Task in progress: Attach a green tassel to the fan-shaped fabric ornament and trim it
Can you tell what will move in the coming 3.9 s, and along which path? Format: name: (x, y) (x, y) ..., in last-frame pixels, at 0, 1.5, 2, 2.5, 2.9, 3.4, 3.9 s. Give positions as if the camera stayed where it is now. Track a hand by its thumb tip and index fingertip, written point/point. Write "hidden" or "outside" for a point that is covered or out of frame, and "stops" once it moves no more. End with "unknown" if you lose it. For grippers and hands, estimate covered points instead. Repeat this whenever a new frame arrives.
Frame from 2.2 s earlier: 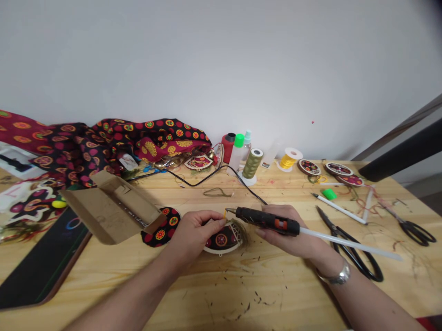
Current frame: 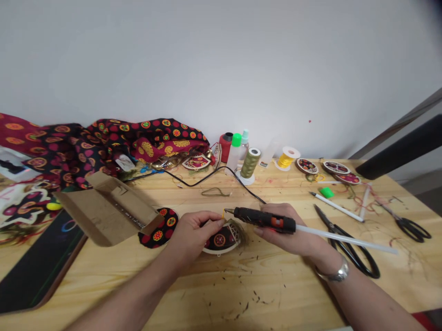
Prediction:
black hot glue gun: (266, 220) (267, 220) (269, 227) (277, 207) (275, 210) (279, 210) (284, 210)
right hand: (256, 227)/(267, 233) (256, 228)/(268, 234) (258, 237)/(276, 240) (274, 210)/(278, 214) (282, 200)/(275, 202) (240, 209)/(239, 219) (226, 208)/(232, 218)

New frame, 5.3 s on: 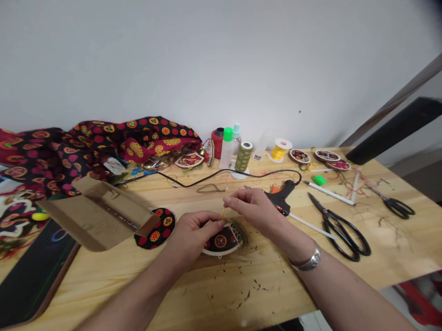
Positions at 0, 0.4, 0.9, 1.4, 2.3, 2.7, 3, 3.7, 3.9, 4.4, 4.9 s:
fan-shaped fabric ornament with wooden frame: (221, 240) (221, 240) (221, 239) (220, 245) (217, 251) (217, 254) (218, 253) (218, 252) stops
green thread tassel: (241, 234) (241, 234) (242, 233) (246, 243) stops
right hand: (224, 199)/(226, 210) (222, 210)/(223, 216) (233, 185)/(237, 194) (223, 200)/(219, 202) (223, 208)/(216, 206) (222, 213)/(219, 211) (221, 213)/(221, 213) (220, 210)/(222, 217) stops

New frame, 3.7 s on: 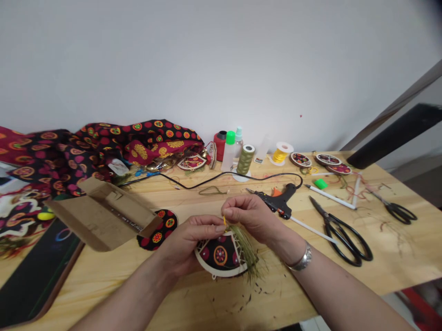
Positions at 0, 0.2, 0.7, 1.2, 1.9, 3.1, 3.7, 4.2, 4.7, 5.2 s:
right hand: (223, 212)/(225, 219) (223, 212)/(225, 218) (223, 212)/(225, 218) (221, 212)/(226, 218) (221, 211)/(227, 218) (224, 209)/(220, 216) (228, 197)/(223, 205) (223, 211)/(226, 218) (229, 194)/(223, 209) (225, 210)/(234, 221)

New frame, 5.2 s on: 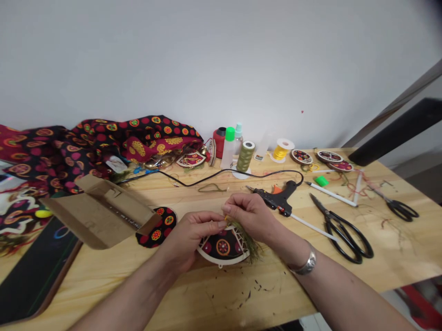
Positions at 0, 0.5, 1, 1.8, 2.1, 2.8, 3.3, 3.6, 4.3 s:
green thread tassel: (250, 244) (247, 238) (247, 236) (246, 235) (246, 235) (248, 237) stops
right hand: (224, 207)/(233, 219) (227, 199)/(228, 207) (232, 192)/(235, 206) (225, 199)/(234, 204) (233, 192)/(245, 209) (229, 200)/(225, 191) (228, 197)/(237, 205) (229, 198)/(227, 199) (223, 207)/(224, 214)

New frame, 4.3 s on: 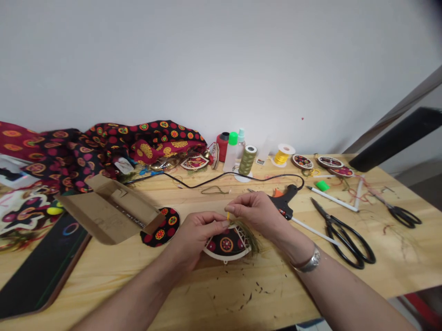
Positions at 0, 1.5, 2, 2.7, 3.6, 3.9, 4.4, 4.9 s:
fan-shaped fabric ornament with wooden frame: (227, 243) (224, 239) (225, 238) (225, 239) (226, 239) (225, 240) (225, 239) (223, 233)
left hand: (234, 223)/(232, 224) (233, 219)/(231, 219) (233, 219)/(232, 219) (232, 219)/(233, 221) (233, 219)/(232, 222) (233, 220)/(232, 221) (232, 219)/(232, 220) (230, 215)/(229, 214)
right hand: (226, 207)/(227, 214) (227, 212)/(225, 214) (227, 213)/(225, 216) (228, 213)/(222, 199) (232, 212)/(222, 201) (230, 213)/(224, 207) (228, 213)/(222, 210) (231, 220)/(228, 213)

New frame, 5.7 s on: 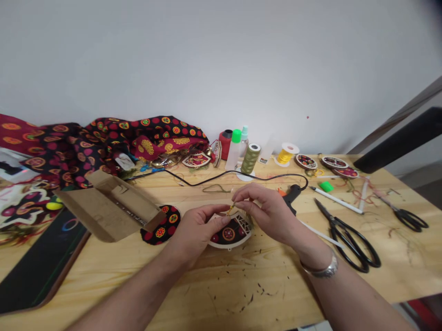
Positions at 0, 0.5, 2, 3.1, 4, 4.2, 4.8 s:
fan-shaped fabric ornament with wooden frame: (229, 233) (231, 238) (223, 225) (230, 228) (231, 248) (226, 234) (219, 216)
left hand: (235, 216)/(233, 205) (236, 222)/(236, 218) (227, 208)/(226, 208) (230, 206)/(238, 210) (246, 238)/(242, 240) (236, 220)/(235, 225) (225, 205)/(225, 202)
right hand: (238, 202)/(236, 207) (238, 198)/(238, 204) (230, 210)/(237, 222) (234, 210)/(244, 221) (230, 227)/(238, 234) (231, 206)/(238, 222) (224, 215)/(228, 217)

